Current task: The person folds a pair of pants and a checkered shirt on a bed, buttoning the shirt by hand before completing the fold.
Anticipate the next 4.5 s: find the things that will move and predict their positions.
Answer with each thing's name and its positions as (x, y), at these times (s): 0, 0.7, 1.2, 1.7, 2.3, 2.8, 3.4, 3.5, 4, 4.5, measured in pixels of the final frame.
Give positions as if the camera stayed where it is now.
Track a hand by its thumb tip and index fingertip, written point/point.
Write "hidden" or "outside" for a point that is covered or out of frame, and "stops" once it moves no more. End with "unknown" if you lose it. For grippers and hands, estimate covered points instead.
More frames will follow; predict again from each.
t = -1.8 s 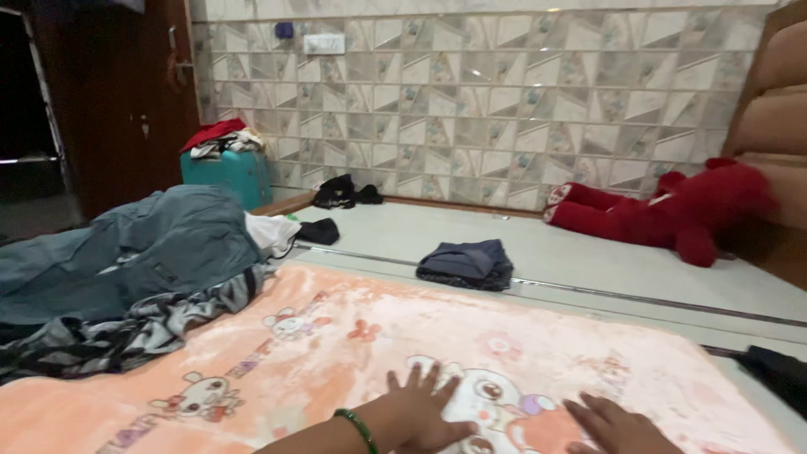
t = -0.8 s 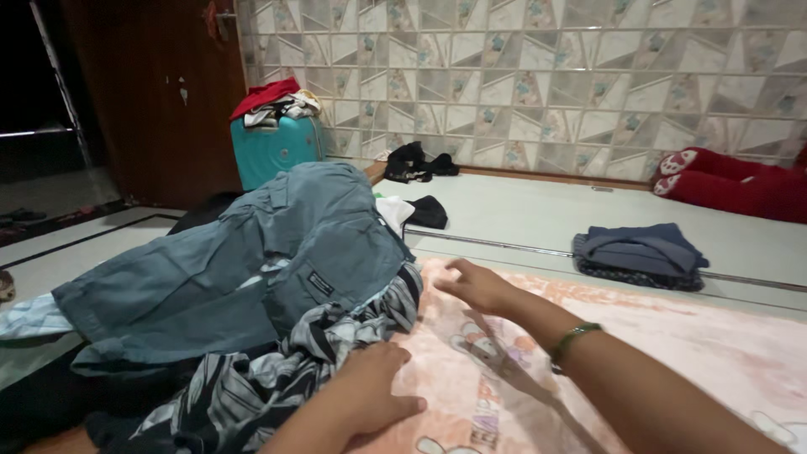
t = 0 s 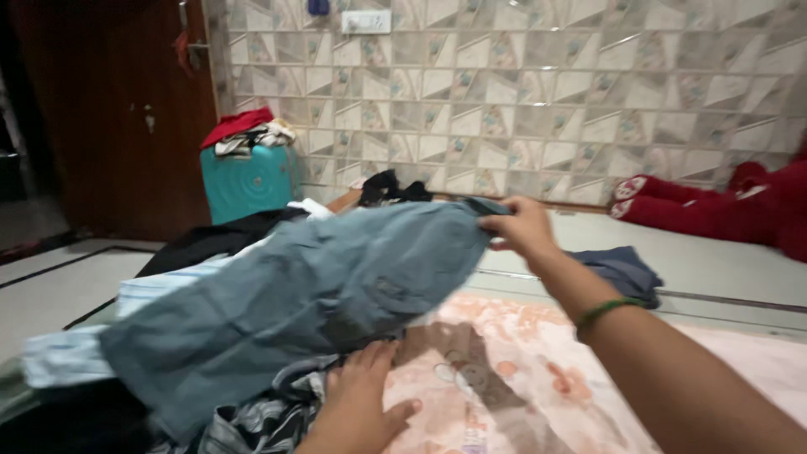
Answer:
gray-blue cargo pants: (309, 290) (572, 371) (579, 373) (680, 391) (715, 416) (711, 416) (755, 418) outside outside (793, 438)
light blue checkered shirt: (113, 322) (431, 302) (435, 326) (435, 326) (435, 326) (435, 326) (435, 326) (435, 326) (435, 326) (459, 332)
left hand: (416, 415)/(395, 342) (431, 422)/(423, 381) (412, 419)/(394, 380) (404, 424)/(385, 385) (402, 428)/(380, 387) (399, 426)/(379, 381) (402, 418)/(395, 381) (413, 403)/(403, 377) (592, 407)/(565, 361) (558, 416)/(561, 367)
right hand: (482, 223)/(491, 214) (752, 404)/(783, 413) (756, 391)/(776, 402) outside outside outside outside outside outside outside

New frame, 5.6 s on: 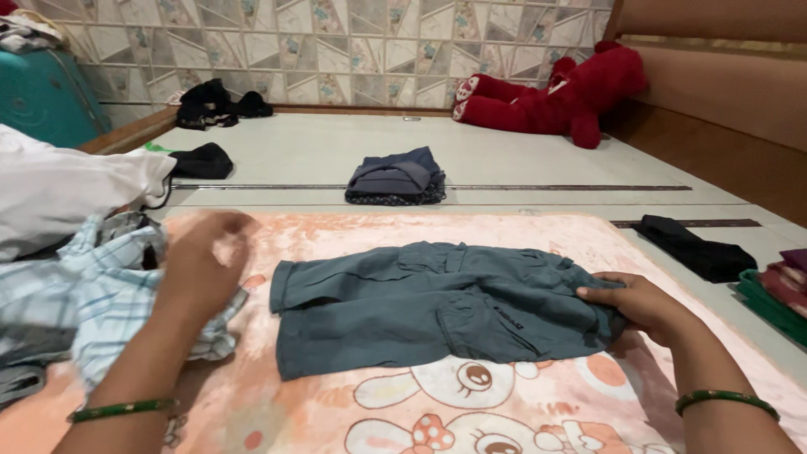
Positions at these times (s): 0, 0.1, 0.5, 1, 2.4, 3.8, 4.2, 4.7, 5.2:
gray-blue cargo pants: (448, 303) (442, 306) (441, 304) (428, 281) (475, 323) (503, 314) (481, 313) stops
left hand: (249, 240)/(244, 218) (318, 297)/(313, 288) (333, 375)/(339, 347) (307, 282)/(313, 274) (324, 339)/(329, 328) (317, 331)/(301, 307) (387, 417)/(373, 317) (378, 425)/(367, 327) (373, 421)/(363, 330)
right hand: (581, 293)/(588, 286) (582, 290)/(584, 286) (585, 287)/(583, 276) (591, 258)/(574, 251) (619, 337)/(614, 294) (407, 424)/(367, 389) (419, 390)/(388, 354) (418, 393)/(392, 335) (535, 358)/(517, 317)

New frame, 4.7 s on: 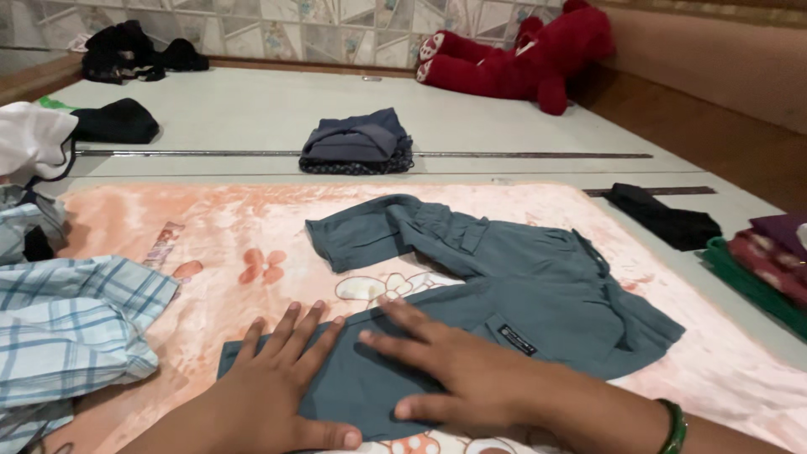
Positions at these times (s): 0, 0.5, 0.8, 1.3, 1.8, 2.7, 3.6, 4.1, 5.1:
gray-blue cargo pants: (479, 296) (479, 296) (479, 296) (479, 296) (479, 296) (479, 296) (479, 296) (481, 293) (462, 287)
left hand: (350, 445)/(332, 324) (343, 441)/(327, 327) (345, 431)/(326, 327) (342, 424)/(329, 318) (329, 422)/(330, 318) (337, 422)/(333, 321) (341, 382)/(329, 317) (346, 247)/(312, 214) (270, 229)/(265, 216)
right hand: (401, 413)/(364, 338) (527, 351)/(503, 303) (575, 253)/(559, 236) (601, 260)/(600, 255) (594, 264)/(588, 255) (613, 296)/(607, 289) (570, 266)/(576, 266) (580, 256)/(588, 228) (609, 227)/(606, 217)

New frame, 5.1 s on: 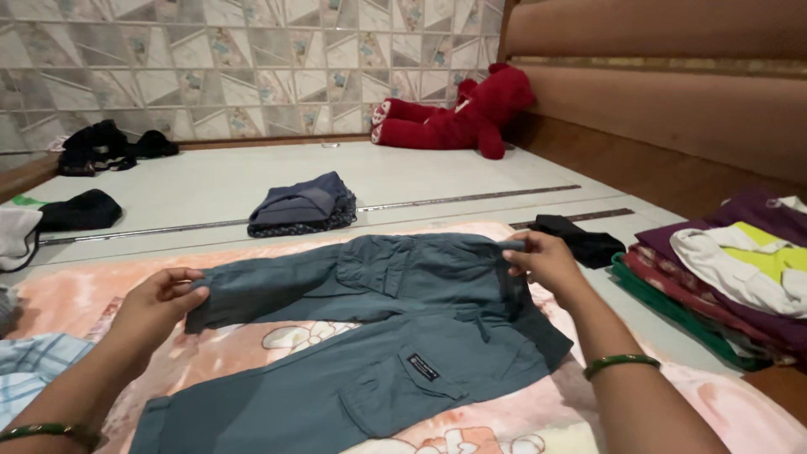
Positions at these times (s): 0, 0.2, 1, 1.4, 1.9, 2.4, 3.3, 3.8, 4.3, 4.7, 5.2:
gray-blue cargo pants: (372, 325) (365, 334) (362, 389) (357, 390) (357, 390) (357, 390) (360, 386) (297, 386) (303, 379) (387, 357) (416, 354)
left hand: (200, 294)/(198, 282) (158, 321)/(152, 309) outside (180, 424)/(194, 402) outside/(224, 403) (150, 412)/(146, 387) (173, 428)/(125, 445) (66, 379)/(67, 372) (81, 334)/(91, 343) (417, 243)/(426, 254) (405, 287)/(410, 277)
right hand: (505, 256)/(505, 248) (535, 280)/(529, 269) (570, 340)/(561, 337) (505, 322)/(491, 308) (348, 417)/(341, 356) (349, 431)/(335, 361) (352, 430)/(338, 369) (347, 410)/(339, 344) (359, 413)/(353, 354) (467, 245)/(446, 281) (480, 307)/(476, 289)

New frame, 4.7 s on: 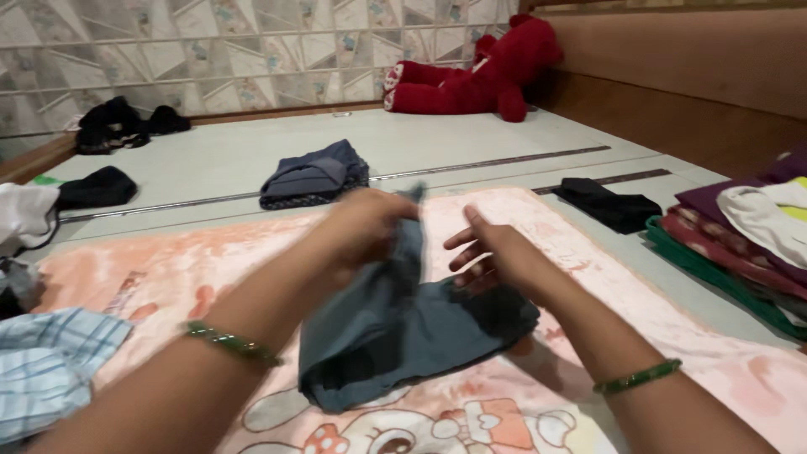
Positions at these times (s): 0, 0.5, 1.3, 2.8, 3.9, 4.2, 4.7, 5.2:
gray-blue cargo pants: (385, 330) (420, 326) (405, 318) (408, 323) outside (684, 203) stops
left hand: (411, 208)/(423, 220) (402, 256)/(408, 245) (368, 378)/(368, 318) (376, 375)/(367, 325) (705, 323)/(752, 238) (649, 349)/(698, 260) (306, 407)/(340, 332) (115, 404)/(121, 370)
right hand: (469, 209)/(447, 249) (485, 277)/(481, 257) (458, 281)/(468, 229) (465, 275)/(493, 293) outside outside (539, 354)/(535, 284) (321, 384)/(323, 339)

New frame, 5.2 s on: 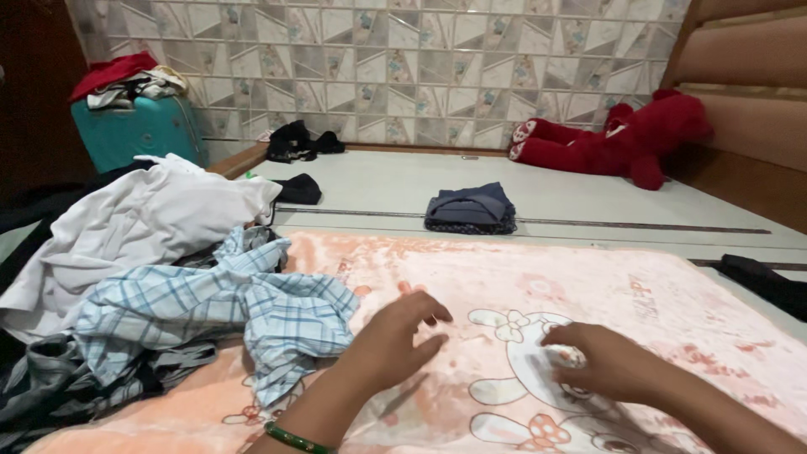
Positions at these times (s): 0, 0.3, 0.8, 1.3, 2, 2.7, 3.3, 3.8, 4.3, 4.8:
light blue checkered shirt: (227, 309) (227, 309) (297, 305) (485, 311) (568, 311) (637, 277) (554, 342) (533, 338) (554, 328) (553, 332)
left hand: (443, 342)/(444, 320) (371, 291)/(365, 276) (384, 283)/(370, 259) (434, 332)/(421, 302) (423, 353)/(420, 336) (433, 200)/(442, 210) (457, 320)/(439, 303) (447, 321)/(442, 314) (453, 271)/(445, 266) (455, 289)/(445, 289)
right hand: (553, 374)/(542, 341) (349, 384)/(345, 328) (460, 229)/(446, 208) (634, 308)/(619, 281) (613, 337)/(585, 305) (743, 185)/(732, 183) (571, 285)/(581, 292) (565, 303)/(558, 289) (568, 288)/(561, 273) (571, 290)/(562, 276)

